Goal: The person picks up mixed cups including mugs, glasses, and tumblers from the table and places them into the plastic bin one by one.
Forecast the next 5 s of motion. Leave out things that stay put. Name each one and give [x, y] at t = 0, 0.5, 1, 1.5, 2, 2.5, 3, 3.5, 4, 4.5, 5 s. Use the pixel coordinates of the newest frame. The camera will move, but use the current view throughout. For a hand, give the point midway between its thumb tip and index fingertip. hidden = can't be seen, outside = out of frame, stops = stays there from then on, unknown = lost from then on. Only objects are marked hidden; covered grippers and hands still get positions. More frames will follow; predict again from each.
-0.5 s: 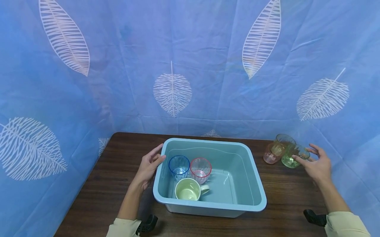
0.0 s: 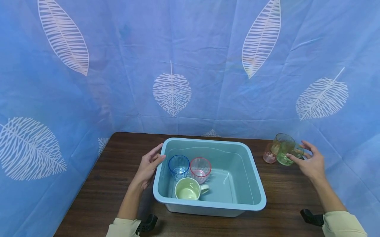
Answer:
green translucent glass: [290, 153] [289, 153] [287, 153] [285, 152] [284, 149] [280, 148] [277, 147] [271, 148] [267, 148] [262, 149] [256, 151]
right hand: [299, 147] [299, 145] [298, 147] [293, 146] [294, 145] [293, 143] [291, 143] [285, 144] [281, 145] [273, 147] [267, 148]

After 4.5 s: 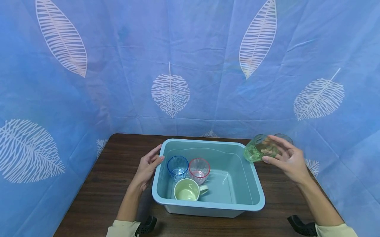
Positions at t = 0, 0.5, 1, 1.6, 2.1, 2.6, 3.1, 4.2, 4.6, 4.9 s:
green translucent glass: [260, 149] [254, 151] [246, 155] [240, 157] [234, 158] [230, 160] [226, 164] [223, 170] [222, 170] [223, 173]
right hand: [271, 147] [265, 148] [252, 151] [244, 154] [237, 155] [233, 156] [229, 161] [227, 166] stops

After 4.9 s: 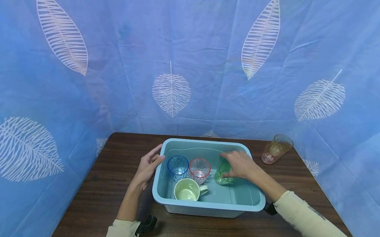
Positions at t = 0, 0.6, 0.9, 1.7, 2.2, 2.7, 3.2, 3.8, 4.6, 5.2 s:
right hand: [225, 166] [234, 155] [240, 148] [260, 147] [268, 149] [271, 148] [273, 150] [276, 151] [279, 155] [281, 154]

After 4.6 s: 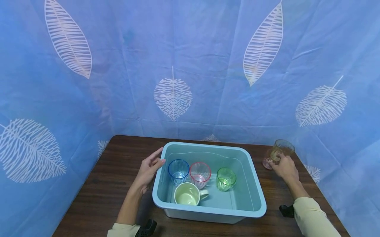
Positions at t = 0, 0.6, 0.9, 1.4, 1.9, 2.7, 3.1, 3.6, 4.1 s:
pink translucent glass: [273, 159] [273, 160] [273, 162] [272, 165] [276, 163] [278, 154] stops
right hand: [280, 159] [282, 159] [279, 162] [281, 162] [283, 159] [286, 150] [286, 148] stops

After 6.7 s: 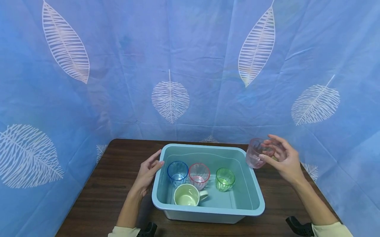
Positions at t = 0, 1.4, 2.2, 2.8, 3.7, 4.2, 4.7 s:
pink translucent glass: [260, 153] [248, 159] [246, 163] [242, 168] [230, 179] [224, 180] [220, 186]
right hand: [270, 146] [259, 154] [255, 157] [248, 163] [232, 178] [226, 177] [222, 181]

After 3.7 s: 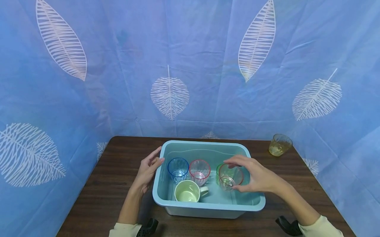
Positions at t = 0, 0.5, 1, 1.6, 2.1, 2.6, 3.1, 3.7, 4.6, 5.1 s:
pink translucent glass: [230, 176] [224, 177] [221, 183] [217, 188] [213, 192] [220, 196] stops
right hand: [232, 175] [227, 174] [222, 178] [220, 185] [216, 192] [218, 173] [229, 163] [237, 160] [256, 149] [260, 150]

